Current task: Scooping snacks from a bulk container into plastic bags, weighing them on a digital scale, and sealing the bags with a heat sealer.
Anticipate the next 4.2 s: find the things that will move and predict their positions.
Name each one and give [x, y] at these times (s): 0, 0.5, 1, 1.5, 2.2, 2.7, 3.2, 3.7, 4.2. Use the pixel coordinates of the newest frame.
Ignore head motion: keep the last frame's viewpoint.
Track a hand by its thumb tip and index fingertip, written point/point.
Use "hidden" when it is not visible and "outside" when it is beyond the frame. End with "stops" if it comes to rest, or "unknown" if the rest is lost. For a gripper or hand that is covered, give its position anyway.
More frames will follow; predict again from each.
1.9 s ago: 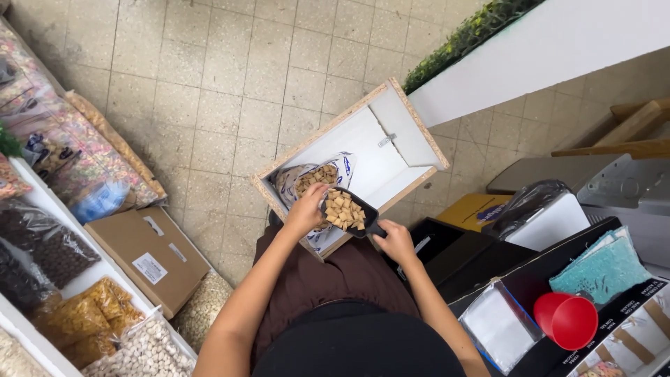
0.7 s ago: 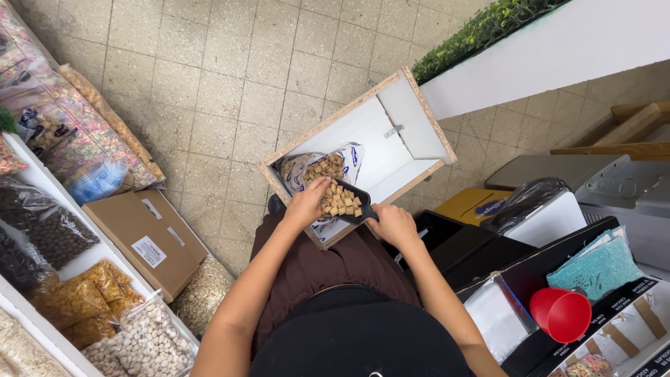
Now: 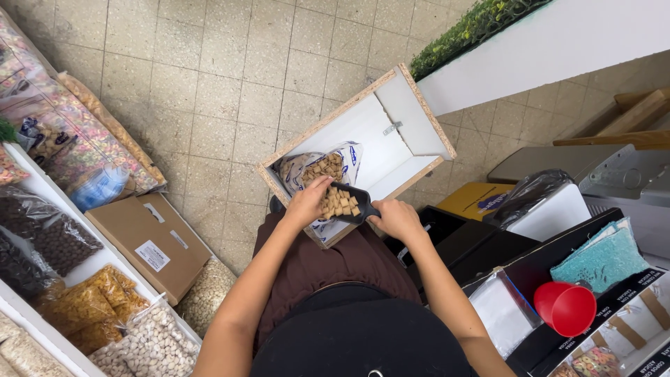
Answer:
black plastic scoop: [349, 203] [350, 201] [349, 202] [348, 156] [335, 156] [351, 189] [340, 168] [340, 188] [330, 194]
small clear plastic bag: [320, 216] [322, 214] [323, 211] [326, 202] [328, 203] [325, 205] [322, 205] [322, 206] [321, 211]
left hand: [318, 204]/[332, 182] [314, 201]/[332, 181] [317, 206]/[328, 181] [319, 206]/[326, 183] [317, 206]/[328, 197] [305, 216]/[317, 206] [305, 213]/[305, 214] [305, 209]/[306, 211] [312, 220]/[311, 222]
right hand: [372, 218]/[373, 206] [372, 217]/[374, 205] [372, 218]/[374, 206] [345, 193]/[351, 192] [338, 198]/[345, 194] [366, 205]/[373, 202] [342, 185]/[345, 189] [351, 191]/[357, 197] [341, 200]/[347, 207]

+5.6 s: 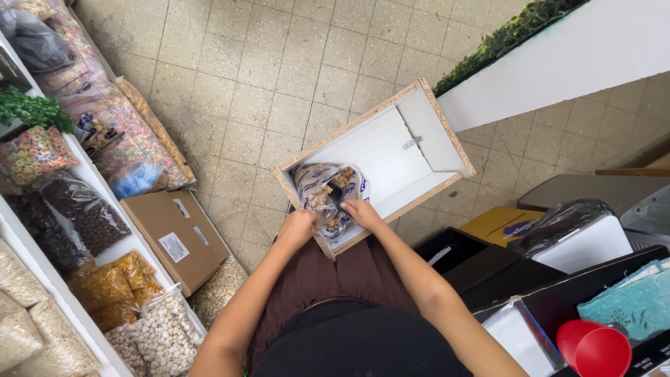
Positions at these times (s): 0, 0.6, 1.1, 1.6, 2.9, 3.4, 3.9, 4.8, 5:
black plastic scoop: [336, 192] [336, 193] [354, 194] [371, 197] [353, 214] [366, 200] [352, 185] [351, 190] [338, 196]
left hand: [314, 224]/[316, 230] [312, 223]/[316, 230] [315, 225]/[314, 228] [323, 209]/[325, 214] [325, 215]/[328, 191] [316, 211]/[324, 201] [312, 215]/[318, 215] [321, 203]/[308, 204] [316, 197]/[309, 204]
right hand: [341, 203]/[341, 207] [346, 201]/[342, 199] [378, 199]/[370, 202] [399, 209]/[391, 210] [382, 222]/[378, 220] [389, 215]/[389, 213] [358, 199]/[362, 200] [355, 200]/[361, 204] [343, 204]/[349, 208]

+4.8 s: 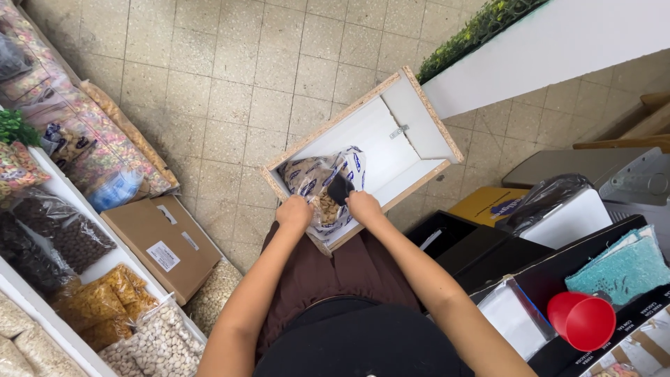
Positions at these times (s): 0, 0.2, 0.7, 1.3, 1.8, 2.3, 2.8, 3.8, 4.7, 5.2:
black plastic scoop: [340, 190] [328, 197] [328, 197] [328, 198] [330, 195] [331, 197] [348, 194] [362, 211] [351, 211] [347, 211]
left hand: [311, 205]/[298, 207] [306, 200]/[299, 206] [300, 200]/[297, 207] [299, 200]/[296, 207] [301, 201]/[298, 208] [298, 200]/[296, 206] [304, 200]/[297, 204] [322, 205]/[335, 197] [315, 215]/[332, 190] [312, 216]/[332, 189]
right hand: [345, 200]/[351, 202] [334, 204]/[340, 208] [337, 199]/[340, 200] [339, 196]/[335, 195] [339, 192]/[335, 190] [342, 195]/[338, 192] [374, 192]/[368, 191] [393, 222]/[385, 218] [383, 219]/[374, 220] [375, 221]/[372, 220]

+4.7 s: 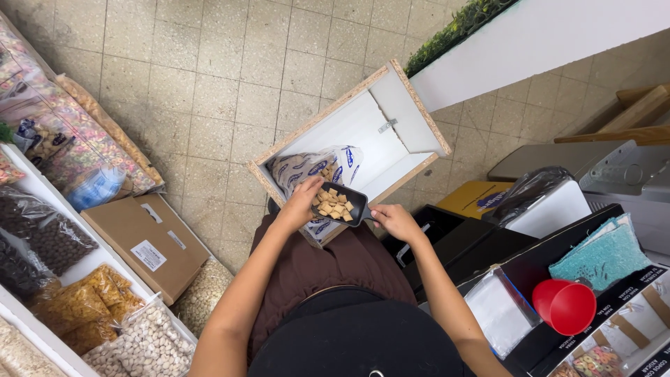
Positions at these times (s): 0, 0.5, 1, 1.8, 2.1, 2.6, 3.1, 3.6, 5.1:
black plastic scoop: [342, 204] [339, 205] [339, 208] [358, 203] [377, 194] [361, 188] [348, 183] [338, 179] [321, 200]
small clear plastic bag: [317, 210] [316, 211] [316, 208] [317, 201] [321, 193] [314, 213] [313, 224] [309, 222] [289, 205]
left hand: [306, 209]/[323, 183] [303, 210]/[322, 182] [304, 212]/[325, 184] [303, 212]/[322, 185] [302, 201]/[329, 184] [301, 208]/[327, 194] [301, 218]/[336, 205] [291, 230]/[318, 207] [267, 226]/[291, 196]
right hand: [374, 212]/[365, 213] [367, 213]/[363, 212] [363, 216]/[362, 215] [386, 218]/[386, 213] [403, 213]/[404, 207] [308, 204]/[315, 187] [312, 217]/[312, 189] [352, 198]/[347, 185] [336, 195]/[337, 197]

